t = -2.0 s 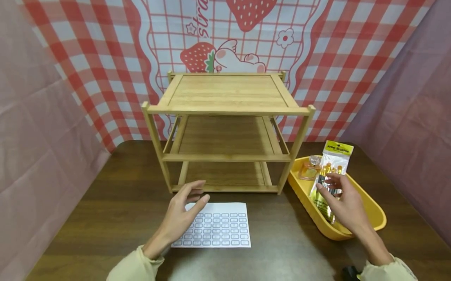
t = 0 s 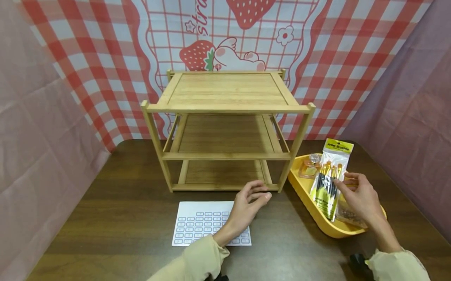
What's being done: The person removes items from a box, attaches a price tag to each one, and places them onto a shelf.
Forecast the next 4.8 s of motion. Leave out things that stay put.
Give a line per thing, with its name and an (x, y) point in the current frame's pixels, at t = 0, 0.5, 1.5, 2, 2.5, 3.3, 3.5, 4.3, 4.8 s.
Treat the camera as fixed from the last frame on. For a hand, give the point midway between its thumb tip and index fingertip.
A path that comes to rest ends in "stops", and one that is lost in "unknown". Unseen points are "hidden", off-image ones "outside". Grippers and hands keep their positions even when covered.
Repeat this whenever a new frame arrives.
left hand: (271, 188) (281, 189) (294, 191) (297, 193) (301, 193) (306, 194) (308, 194) stops

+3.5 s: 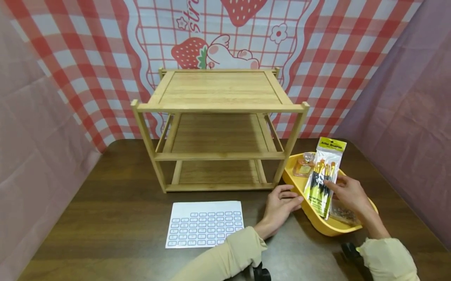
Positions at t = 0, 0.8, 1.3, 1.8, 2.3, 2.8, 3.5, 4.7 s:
pack of artist paintbrushes: (325, 177) (325, 178) (324, 178) (325, 178) (329, 174) (338, 170) (346, 162) (315, 177)
left hand: (302, 192) (303, 190) (303, 190) (303, 190) (303, 190) (303, 190) (304, 191) (281, 189)
right hand: (331, 179) (333, 178) (334, 179) (335, 178) (337, 174) (346, 171) (352, 166) (324, 182)

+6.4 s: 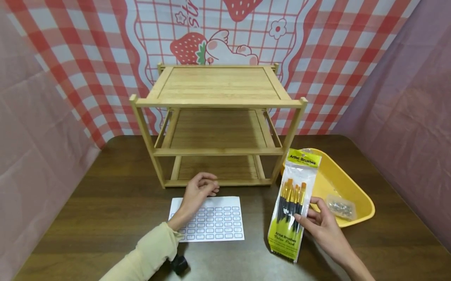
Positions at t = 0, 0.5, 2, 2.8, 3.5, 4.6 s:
pack of artist paintbrushes: (292, 205) (284, 211) (269, 225) stops
left hand: (221, 181) (215, 180) (190, 185) (187, 185) (185, 185) (180, 187)
right hand: (300, 208) (292, 211) (276, 220) (275, 220) (276, 219) (268, 206)

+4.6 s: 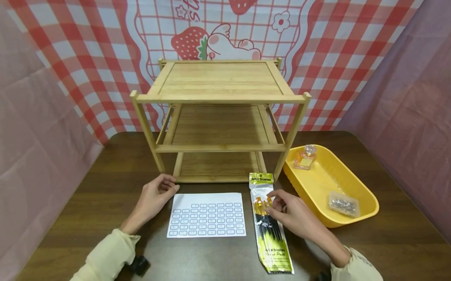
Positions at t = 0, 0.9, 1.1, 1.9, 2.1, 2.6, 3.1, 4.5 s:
left hand: (182, 183) (185, 191) (185, 191) (186, 195) (186, 195) (185, 197) (185, 196) (185, 192)
right hand: (270, 202) (252, 195) (250, 194) (240, 194) (239, 195) (239, 196) (239, 198) (242, 190)

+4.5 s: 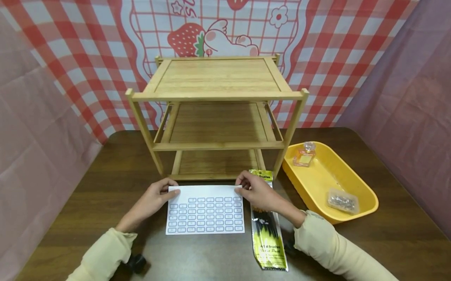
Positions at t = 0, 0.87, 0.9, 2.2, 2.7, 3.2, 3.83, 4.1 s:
small blue-bordered price sticker: (192, 200) (193, 197) (193, 197) (196, 197) (198, 197) (203, 197) (206, 199) (206, 200)
left hand: (184, 190) (191, 188) (191, 188) (197, 188) (199, 188) (203, 187) (206, 189) (207, 189)
right hand: (241, 187) (244, 185) (244, 185) (249, 184) (249, 181) (227, 196) (216, 199) (216, 200)

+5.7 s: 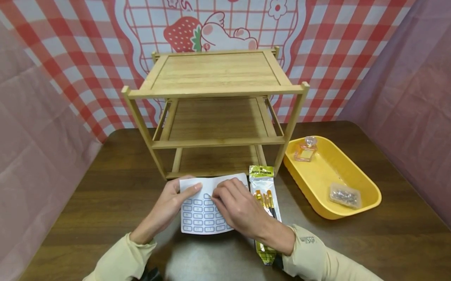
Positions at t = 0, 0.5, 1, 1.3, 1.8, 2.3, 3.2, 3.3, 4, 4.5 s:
white sheet of price labels: (213, 205) (213, 207) (212, 206) (210, 207) (211, 208) (211, 209) (208, 212) stops
small blue-bordered price sticker: (207, 197) (207, 196) (207, 195) (211, 192) (218, 190) (222, 189) (229, 189) (230, 188) (235, 187) (238, 185)
left hand: (207, 186) (206, 185) (206, 186) (203, 186) (197, 187) (195, 190) (193, 192) (193, 192) (193, 194) (192, 196)
right hand: (218, 196) (217, 196) (218, 195) (222, 193) (229, 192) (233, 191) (240, 191) (241, 189) (246, 188) (249, 187)

